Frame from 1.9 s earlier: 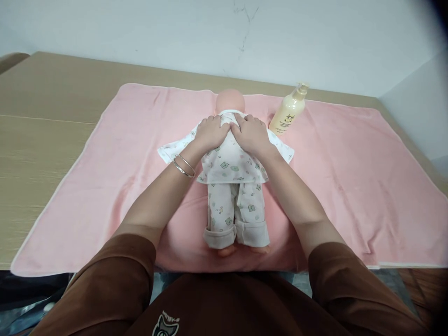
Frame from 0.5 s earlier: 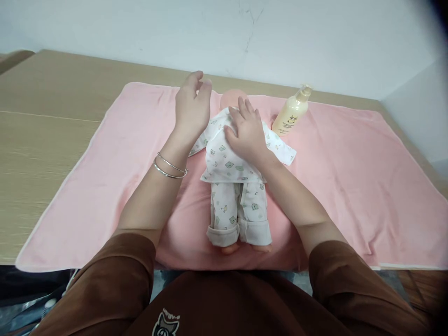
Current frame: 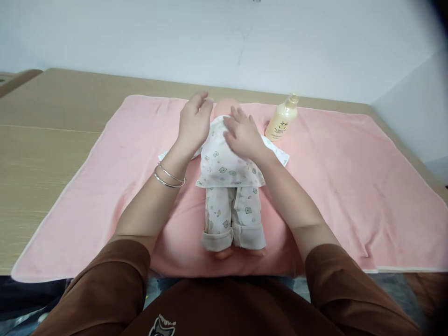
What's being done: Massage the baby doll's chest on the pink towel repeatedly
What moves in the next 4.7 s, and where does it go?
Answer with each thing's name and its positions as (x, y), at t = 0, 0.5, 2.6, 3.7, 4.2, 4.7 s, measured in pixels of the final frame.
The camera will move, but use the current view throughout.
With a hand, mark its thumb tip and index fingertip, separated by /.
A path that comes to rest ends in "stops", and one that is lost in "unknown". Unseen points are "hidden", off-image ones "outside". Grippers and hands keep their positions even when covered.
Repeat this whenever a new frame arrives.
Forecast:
left hand: (211, 94)/(213, 94) (268, 70)/(279, 86) (237, 98)/(292, 122) unknown
right hand: (223, 131)/(221, 118) (289, 101)/(292, 82) (264, 149)/(242, 59) (179, 217)/(185, 83) (173, 249)/(151, 169) (214, 155)/(201, 118)

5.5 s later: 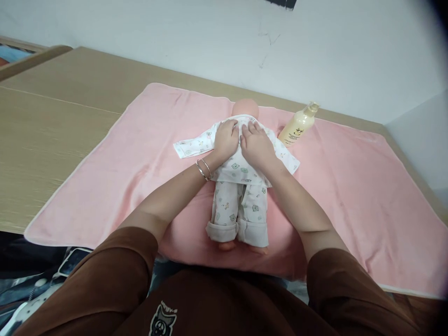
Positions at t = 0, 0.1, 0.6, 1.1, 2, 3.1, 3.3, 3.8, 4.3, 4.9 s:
left hand: (235, 127)/(242, 124) (233, 128)/(241, 124) (234, 130)/(241, 123) (237, 131)/(243, 123) (240, 127)/(241, 128) (244, 133)/(240, 130) (244, 129)/(239, 128) (244, 135)/(242, 130) (242, 134)/(241, 130) (243, 132)/(245, 129)
right hand: (243, 136)/(244, 124) (239, 137)/(235, 127) (242, 137)/(239, 124) (243, 136)/(238, 124) (245, 137)/(250, 132) (254, 128)/(254, 129) (251, 132)/(251, 132) (252, 132)/(250, 131) (252, 131)/(249, 132) (248, 136)/(249, 127)

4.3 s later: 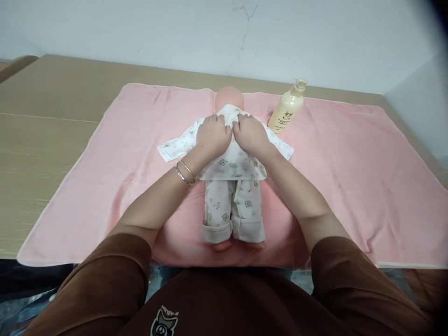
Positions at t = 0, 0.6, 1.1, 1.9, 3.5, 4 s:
left hand: (226, 126)/(225, 123) (227, 124)/(230, 121) (225, 122)/(227, 114) (230, 131)/(228, 121) (218, 117)/(221, 112) (177, 76)/(180, 58)
right hand: (236, 122)/(235, 124) (233, 128)/(234, 118) (233, 122)/(239, 112) (237, 120)/(238, 119) unknown

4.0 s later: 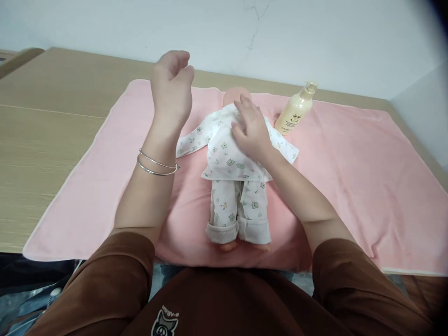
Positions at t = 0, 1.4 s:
left hand: (190, 75)/(194, 57) (245, 42)/(256, 47)
right hand: (234, 126)/(232, 105) (376, 71)/(383, 46)

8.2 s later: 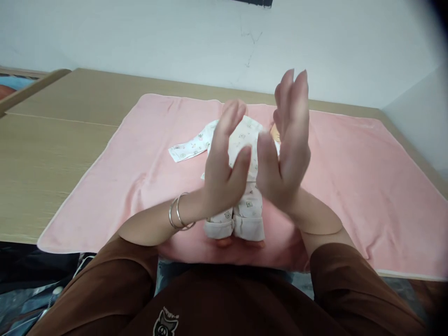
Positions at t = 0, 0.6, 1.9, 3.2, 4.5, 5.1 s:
left hand: (256, 150)/(240, 105) (228, 131)/(227, 125) (226, 136)/(228, 127) (230, 129)/(234, 126) (229, 133)/(229, 134) (231, 128)/(228, 126)
right hand: (270, 136)/(294, 67) (232, 130)/(229, 121) (231, 139)/(227, 127) (232, 140)/(227, 127) (238, 128)/(242, 132) (236, 127)/(245, 126)

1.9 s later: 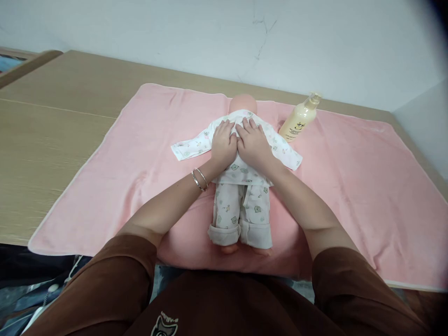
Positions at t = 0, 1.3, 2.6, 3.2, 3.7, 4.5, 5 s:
left hand: (234, 135)/(235, 125) (238, 127)/(242, 124) (238, 132)/(237, 132) (240, 127)/(236, 123) (237, 119)/(236, 121) (244, 130)/(239, 127) (242, 127)/(235, 130)
right hand: (239, 138)/(235, 125) (241, 140)/(236, 125) (247, 126)/(250, 131) (245, 125)/(253, 125) (249, 125)/(249, 133) (248, 124)/(253, 126) (256, 119)/(252, 131)

